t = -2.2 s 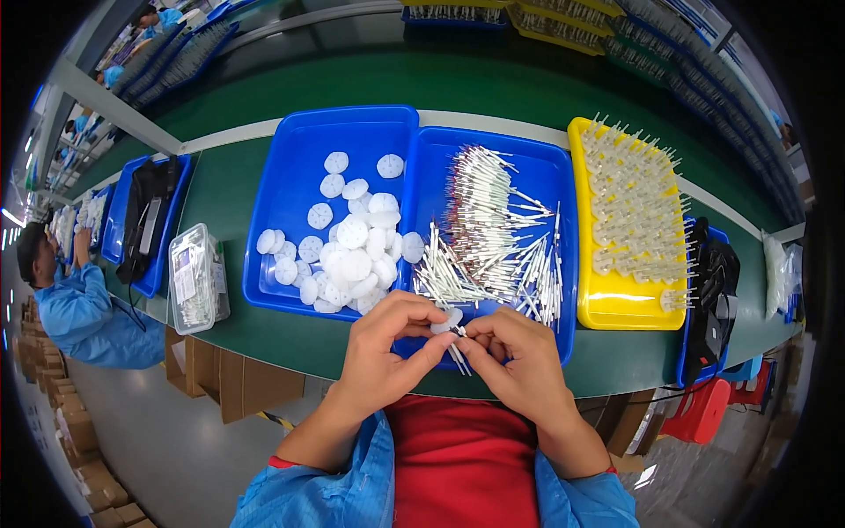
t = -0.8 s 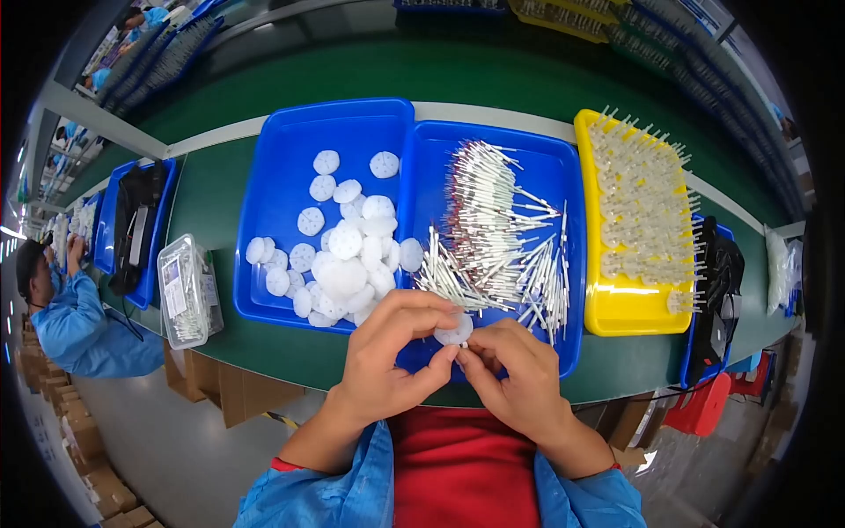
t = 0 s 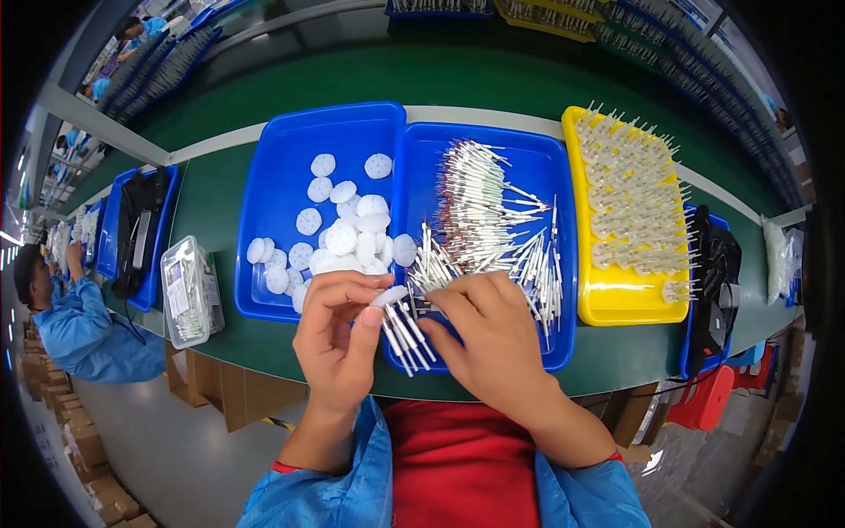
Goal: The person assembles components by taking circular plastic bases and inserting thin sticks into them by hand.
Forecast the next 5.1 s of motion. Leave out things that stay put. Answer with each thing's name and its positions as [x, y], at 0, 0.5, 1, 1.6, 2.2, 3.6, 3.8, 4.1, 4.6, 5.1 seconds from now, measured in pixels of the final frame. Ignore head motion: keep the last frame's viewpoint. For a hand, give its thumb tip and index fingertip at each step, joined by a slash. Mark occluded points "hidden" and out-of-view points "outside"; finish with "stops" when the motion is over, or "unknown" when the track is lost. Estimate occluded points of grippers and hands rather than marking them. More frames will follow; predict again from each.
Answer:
white round plastic base: [389, 297] [393, 299] [421, 294] [414, 299] [421, 301] [438, 314] [443, 315] [447, 317] [448, 324] [449, 324]
thin white stick: hidden hidden hidden [470, 321] [485, 311] [469, 328] [474, 328] [470, 324] [465, 331] [465, 331]
left hand: [377, 310]/[375, 294] [383, 314]/[376, 297] [408, 305]/[406, 281] [402, 308]/[401, 285] [410, 312]/[413, 288] [431, 328]/[434, 302] [434, 330]/[440, 307] [437, 332]/[444, 310] [447, 333]/[443, 320] [452, 336]/[445, 322]
right hand: [432, 324]/[437, 299] [478, 318]/[475, 309] [494, 325]/[486, 299] [472, 333]/[477, 320] [493, 324]/[496, 312] [470, 340]/[470, 326] [471, 333]/[475, 320] [469, 336]/[477, 323] [463, 345]/[472, 334] [465, 344]/[474, 332]

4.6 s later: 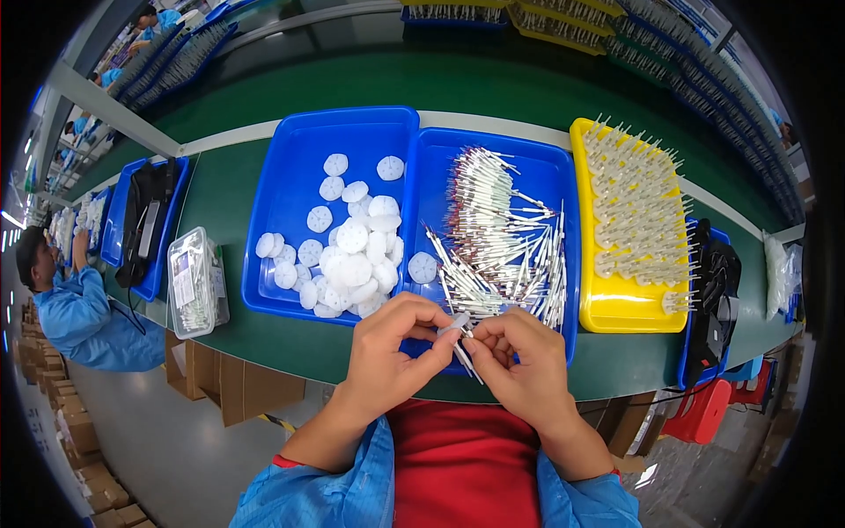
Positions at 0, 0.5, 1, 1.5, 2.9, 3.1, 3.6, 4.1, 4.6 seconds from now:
white round plastic base: [454, 323] [455, 324] [455, 329] [456, 321] [649, 300] stops
white round plastic base: hidden hidden hidden hidden [414, 313] [433, 305] [446, 323] [451, 322] [453, 332]
left hand: [451, 334]/[448, 320] [456, 337]/[450, 323] [457, 343]/[463, 315] [440, 335]/[430, 313] [416, 321]/[412, 292] [429, 327]/[432, 299] [439, 333]/[443, 307] [441, 336]/[444, 314] [450, 343]/[448, 326]

